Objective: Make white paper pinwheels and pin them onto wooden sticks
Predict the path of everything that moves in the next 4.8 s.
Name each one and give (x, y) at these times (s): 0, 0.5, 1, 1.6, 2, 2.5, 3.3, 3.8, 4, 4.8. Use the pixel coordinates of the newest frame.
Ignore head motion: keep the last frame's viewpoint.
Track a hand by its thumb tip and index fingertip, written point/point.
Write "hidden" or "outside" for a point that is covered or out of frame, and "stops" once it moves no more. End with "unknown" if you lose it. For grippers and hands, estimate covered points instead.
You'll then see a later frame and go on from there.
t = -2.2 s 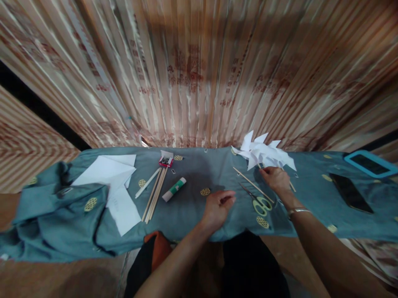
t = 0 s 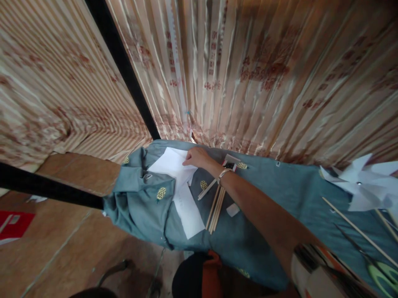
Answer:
square white paper sheet: (170, 162) (171, 159) (250, 162) (320, 239) (306, 232) (312, 234) (293, 226) (291, 225) stops
right hand: (183, 165)/(186, 162) (187, 158)/(188, 160) (281, 161)/(273, 156) (339, 238)/(323, 226) (332, 236)/(321, 221) (331, 245)/(324, 244) (309, 223)/(305, 225) (306, 220)/(305, 224) (304, 220)/(305, 224) (303, 217)/(302, 222)

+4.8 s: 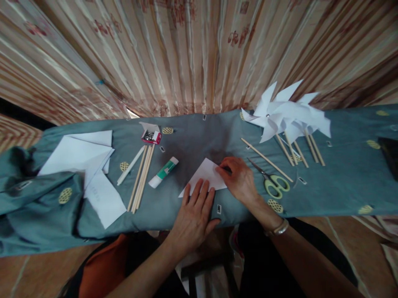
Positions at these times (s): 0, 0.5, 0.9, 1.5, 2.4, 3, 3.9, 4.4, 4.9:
square white paper sheet: (205, 177) (207, 176) (211, 178) (209, 177) (210, 184) (259, 162) (224, 184) (220, 192) (215, 189)
left hand: (219, 219)/(215, 190) (220, 219)/(214, 190) (218, 217)/(214, 190) (222, 228)/(214, 191) (194, 224)/(189, 195) (215, 197)/(213, 184) (211, 192)/(216, 193) (209, 209)/(218, 204) (207, 200)/(208, 195)
right hand: (218, 166)/(218, 171) (217, 186)/(223, 164) (249, 179)/(251, 162) (222, 181)/(224, 165) (226, 175)/(227, 176) (279, 174)/(277, 177) (246, 189)/(232, 183) (240, 212)/(230, 207) (233, 194)/(230, 194)

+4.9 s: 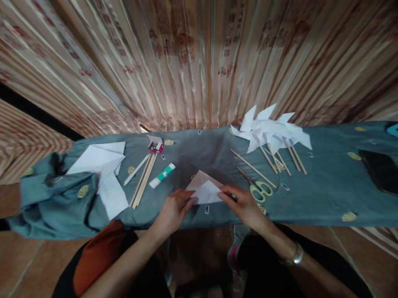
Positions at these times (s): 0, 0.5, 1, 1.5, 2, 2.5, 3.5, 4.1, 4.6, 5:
left hand: (196, 198)/(199, 196) (194, 192)/(191, 179) (208, 213)/(209, 190) (210, 217)/(207, 188) (210, 217)/(207, 189) (212, 221)/(207, 190) (211, 222)/(209, 193) (178, 232)/(175, 203) (193, 202)/(191, 177) (201, 201)/(195, 179)
right hand: (219, 194)/(217, 195) (216, 185)/(215, 186) (214, 182)/(215, 185) (214, 181)/(215, 185) (214, 181)/(214, 184) (207, 196)/(211, 179) (224, 200)/(214, 198) (228, 196)/(219, 191) (221, 195)/(219, 178) (223, 194)/(218, 181)

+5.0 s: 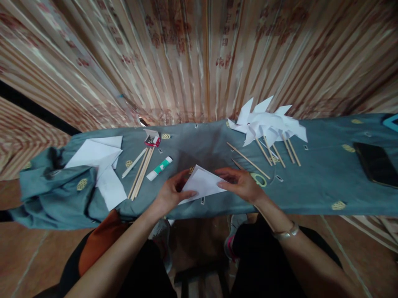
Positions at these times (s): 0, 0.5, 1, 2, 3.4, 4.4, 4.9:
square white paper sheet: (201, 184) (197, 178) (200, 175) (210, 180) (204, 165) (195, 151) (181, 142)
green-handled scissors: (253, 176) (253, 176) (253, 176) (253, 176) (253, 176) (250, 177) (236, 173)
left hand: (196, 193)/(191, 171) (196, 176)/(195, 181) (198, 172)/(196, 174) (208, 178)/(206, 183) (187, 152)/(190, 157) (189, 155)/(184, 153) (184, 152)/(176, 140)
right hand: (217, 185)/(214, 173) (222, 176)/(220, 167) (239, 156)/(235, 153) (224, 176)/(220, 164) (214, 168)/(213, 163) (254, 182)/(255, 178) (239, 177)/(234, 167)

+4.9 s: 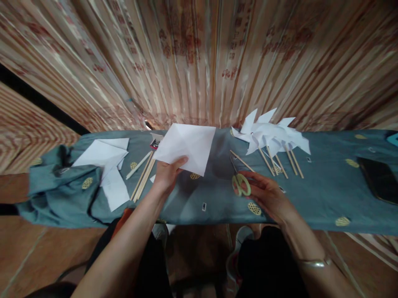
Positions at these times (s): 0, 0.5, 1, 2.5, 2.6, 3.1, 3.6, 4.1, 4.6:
square white paper sheet: (187, 147) (174, 133) (181, 132) (187, 136) (187, 136) (185, 138) (184, 139) (189, 143) (189, 143)
green-handled scissors: (239, 180) (215, 181) (213, 179) (207, 180) (207, 179) (206, 181) (205, 182) (203, 182) (201, 183)
left hand: (189, 157)/(182, 146) (178, 144)/(170, 136) (185, 145)/(175, 134) (190, 149)/(184, 142) (190, 149)/(183, 142) (188, 150)/(181, 138) (187, 150)/(180, 139) (189, 154)/(183, 144) (189, 156)/(184, 146)
right hand: (242, 185)/(237, 175) (216, 184)/(209, 182) (210, 189)/(201, 181) (211, 188)/(201, 182) (210, 189)/(201, 182) (207, 192)/(200, 182) (206, 192)/(200, 184) stops

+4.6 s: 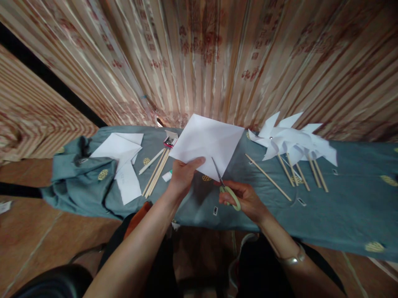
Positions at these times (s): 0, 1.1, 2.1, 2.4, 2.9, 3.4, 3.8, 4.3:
square white paper sheet: (207, 144) (212, 147) (205, 145) (199, 146) (226, 182) (231, 158) (219, 159) (202, 142)
green-handled scissors: (225, 189) (226, 186) (224, 191) (253, 188) (260, 172) (261, 168) (251, 170) (240, 196)
left hand: (207, 157)/(201, 146) (210, 161)/(205, 150) (204, 159)/(197, 145) (200, 159)/(193, 142) (216, 186)/(215, 179) (209, 160)/(218, 161) (214, 160)/(215, 160) (194, 143)/(194, 139)
right hand: (220, 196)/(214, 189) (219, 195)/(223, 196) (222, 198)/(214, 193) (256, 191)/(236, 186) (253, 178)/(247, 170) (246, 168)/(247, 162) (237, 170)/(238, 166) (238, 198)/(223, 193)

